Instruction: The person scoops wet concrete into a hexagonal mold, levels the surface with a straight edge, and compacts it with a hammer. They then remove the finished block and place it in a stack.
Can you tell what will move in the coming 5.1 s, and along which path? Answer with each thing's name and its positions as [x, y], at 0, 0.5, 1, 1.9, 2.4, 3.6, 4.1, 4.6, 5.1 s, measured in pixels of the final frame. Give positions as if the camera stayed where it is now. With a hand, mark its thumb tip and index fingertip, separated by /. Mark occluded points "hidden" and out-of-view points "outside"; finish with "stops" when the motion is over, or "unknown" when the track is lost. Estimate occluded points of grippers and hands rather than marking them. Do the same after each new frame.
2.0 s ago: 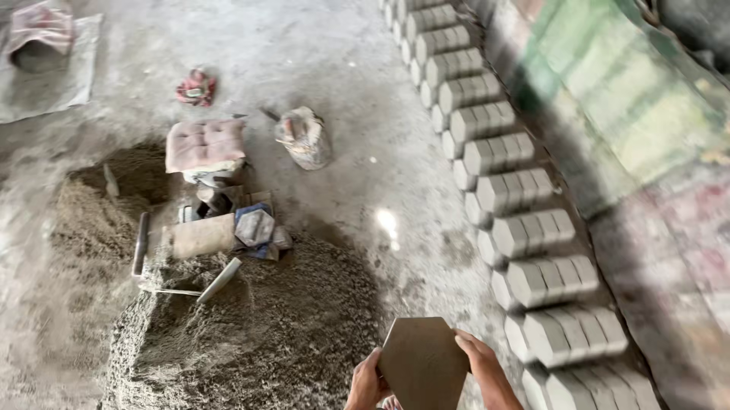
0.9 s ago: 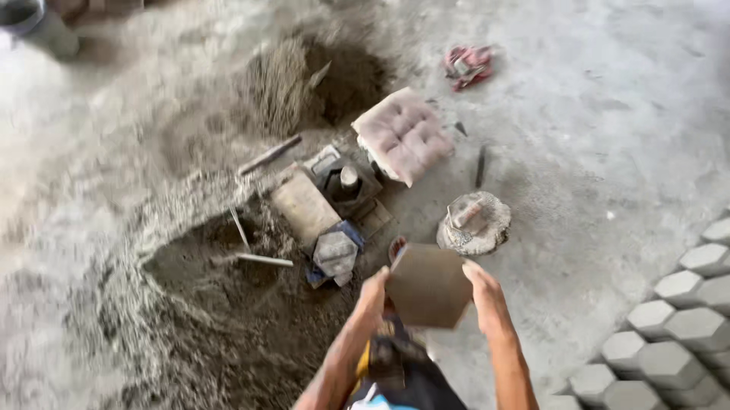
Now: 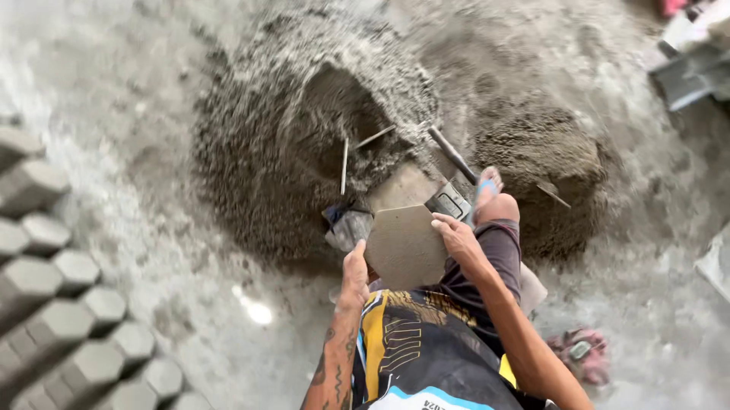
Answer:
flat brown hexagonal plate: [405, 246] [435, 220] [398, 195] [412, 208] [409, 202] [406, 183] [401, 195] stops
steel hexagonal mold with handles: [449, 206] [449, 206] [449, 206] [426, 236] [427, 234] [427, 234] [427, 234] [424, 233] [443, 243]
left hand: [362, 238]/[372, 242] [411, 229]/[409, 231] [400, 206]/[386, 196] [433, 236]/[418, 234] [409, 213]/[393, 209] [414, 196]/[397, 192] [408, 208]/[391, 203] [385, 249]/[388, 250] [395, 259]/[405, 266]
right hand: [429, 222]/[427, 214] [436, 197]/[435, 193] [407, 198]/[401, 180] [433, 227]/[429, 225] [419, 213]/[414, 188] [423, 202]/[410, 175] [418, 214]/[409, 187] [440, 204]/[446, 206] [464, 204]/[471, 216]

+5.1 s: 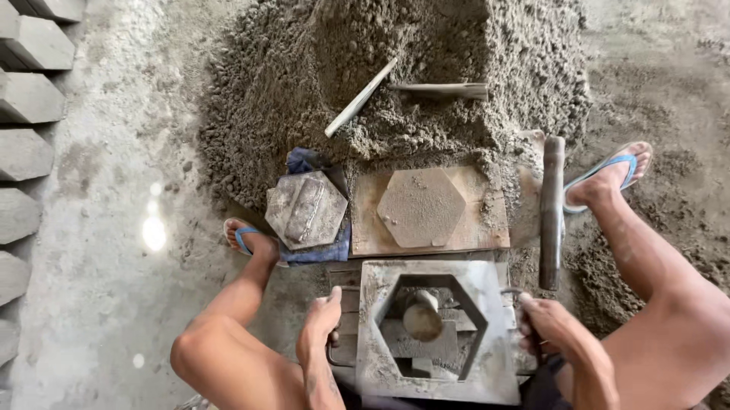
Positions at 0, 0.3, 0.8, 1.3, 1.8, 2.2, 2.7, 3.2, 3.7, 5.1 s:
steel hexagonal mold with handles: [433, 329] [433, 263] [423, 204] [426, 216] [425, 199] [427, 201] [428, 197] [427, 188] stops
pale straight scraper: [360, 97] [360, 97] [360, 97] [360, 97] [360, 97] [360, 97] [360, 97] [344, 24] [374, 39] [398, 106]
darker flat scraper: [440, 90] [440, 90] [440, 90] [440, 90] [440, 90] [440, 90] [440, 90] [488, 12] [475, 55] [472, 84]
left hand: [334, 286]/[341, 312] [329, 228]/[332, 260] [328, 176]/[336, 206] [331, 185]/[338, 215] [331, 174]/[340, 198] [322, 184]/[329, 203] [317, 171]/[310, 177] [341, 43]/[343, 41] [376, 61]/[373, 69] [388, 132]/[389, 113]
right hand: [519, 291]/[518, 321] [529, 230]/[523, 252] [511, 165]/[502, 185] [510, 176]/[503, 195] [508, 158]/[500, 183] [509, 156]/[501, 180] [511, 141]/[510, 156] [502, 33]/[495, 44] [467, 76]/[467, 73] [470, 125]/[475, 107]

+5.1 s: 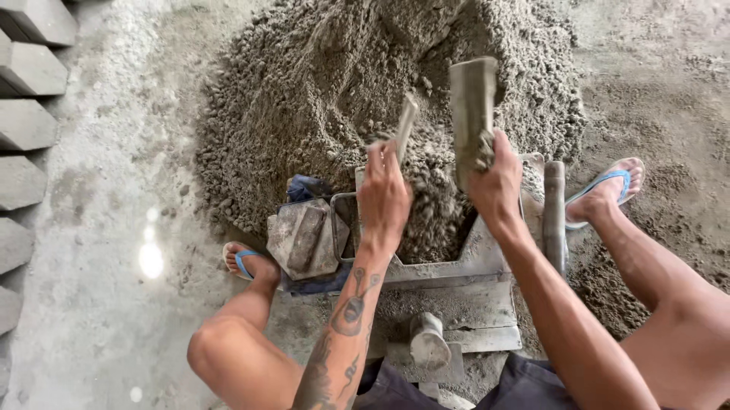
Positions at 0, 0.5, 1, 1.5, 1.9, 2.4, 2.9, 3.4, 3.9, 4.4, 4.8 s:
pale straight scraper: [399, 142] [389, 200] [365, 207] [363, 202] [364, 207] [410, 189] [373, 224] [392, 176] [368, 203] stops
darker flat scraper: [473, 120] [444, 160] [418, 126] [407, 136] [414, 161] [463, 159] [460, 173] [465, 248] [557, 129] [463, 137] [456, 130]
left hand: [389, 167]/[390, 148] [392, 214]/[391, 207] [374, 223]/[367, 220] [370, 220]/[363, 214] [371, 221]/[363, 213] [408, 201]/[402, 185] [379, 214]/[364, 209] [397, 184]/[406, 170] [371, 214]/[358, 200] [374, 217]/[364, 208] [371, 215]/[363, 205]
right hand: [471, 160]/[476, 142] [468, 178]/[454, 175] [433, 127]/[426, 125] [421, 136]/[417, 145] [432, 168]/[418, 160] [477, 185]/[468, 182] [481, 204]/[469, 196] [499, 225]/[496, 235] [574, 128]/[560, 112] [453, 138]/[439, 141] [467, 125]/[454, 122]

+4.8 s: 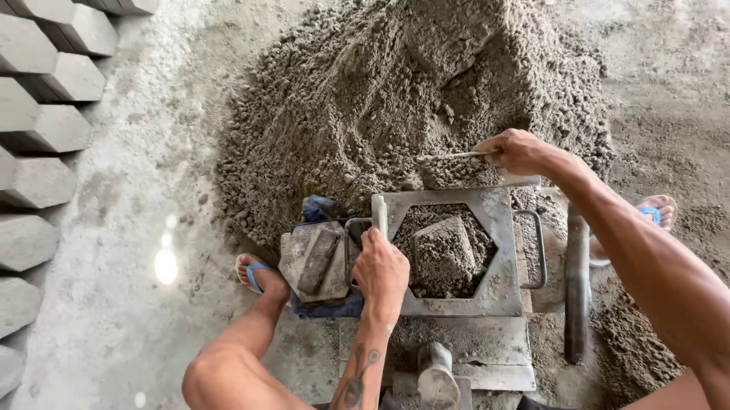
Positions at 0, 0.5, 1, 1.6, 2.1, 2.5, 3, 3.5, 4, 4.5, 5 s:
pale straight scraper: [380, 237] [417, 218] [390, 257] [404, 212] [385, 255] [386, 255] [408, 219] [376, 248] [378, 243] [418, 237] [412, 239]
darker flat scraper: [477, 164] [474, 201] [447, 226] [481, 303] [474, 191] [491, 210] [472, 299] [535, 168] [441, 170] [465, 204] [479, 187]
left hand: [384, 248]/[377, 235] [410, 228]/[412, 214] [393, 253]/[379, 242] [407, 221]/[412, 200] [389, 258]/[383, 247] [393, 255]/[381, 239] [423, 219]/[442, 214] [375, 243]/[371, 238] [378, 245]/[372, 234] [412, 245]/[415, 230] [414, 251]/[405, 227]
right hand: [488, 160]/[474, 155] [493, 226]/[485, 220] [486, 239]/[462, 228] [503, 284]/[502, 289] [501, 202]/[490, 196] [501, 248]/[494, 239] [496, 278]/[502, 284] [572, 162]/[550, 151] [465, 165]/[454, 164] [497, 228]/[486, 226] [509, 217]/[493, 205]

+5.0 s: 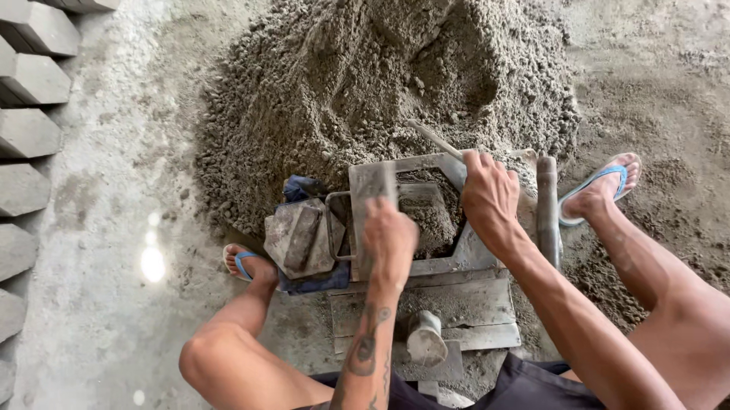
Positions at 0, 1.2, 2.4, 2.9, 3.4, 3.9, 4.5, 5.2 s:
pale straight scraper: [389, 203] [362, 119] stops
darker flat scraper: [448, 148] [423, 109] stops
left hand: [391, 213]/[382, 194] [363, 134]/[364, 124] [358, 239]/[324, 229] [362, 229]/[337, 205] [374, 242]/[346, 215] [397, 283]/[391, 225] outside outside
right hand: [479, 176]/[464, 168] [440, 127]/[426, 128] [540, 230]/[501, 220] [556, 238]/[508, 229] [515, 233]/[467, 225] [479, 233]/[456, 207] outside outside

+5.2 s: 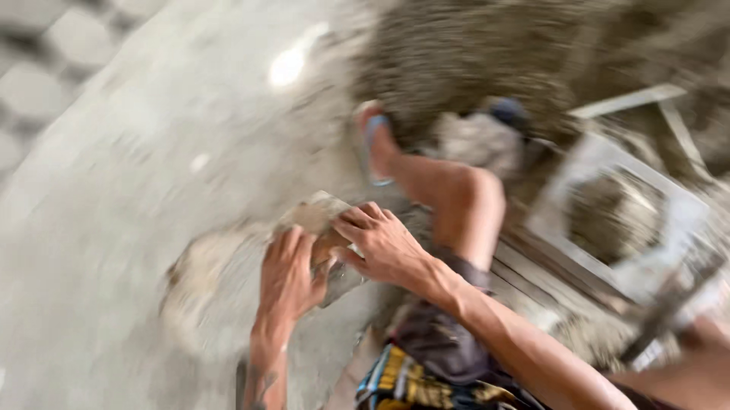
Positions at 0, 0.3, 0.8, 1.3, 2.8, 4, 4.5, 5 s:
hexagonal press lid with rusty handle: [325, 247] [604, 220] [621, 225] [617, 224] [624, 210] [622, 219] [629, 215] [614, 219]
thick metal hammering rod: [667, 302] [667, 302] [667, 302] [667, 302] outside [635, 249] [631, 240] [674, 297]
left hand: [324, 276]/[318, 245] [579, 231]/[616, 207] [639, 231]/[658, 217] [644, 220]/[650, 214] [603, 233]/[644, 174] [592, 231]/[637, 176] [602, 232]/[640, 174] [631, 241]/[646, 191]
right hand: [339, 254]/[340, 236] [642, 209]/[645, 216] [679, 221]/[666, 238] [664, 229]/[646, 240] outside/[724, 269] [666, 246]/[625, 268] [659, 245]/[621, 269] [706, 298]/[656, 314]

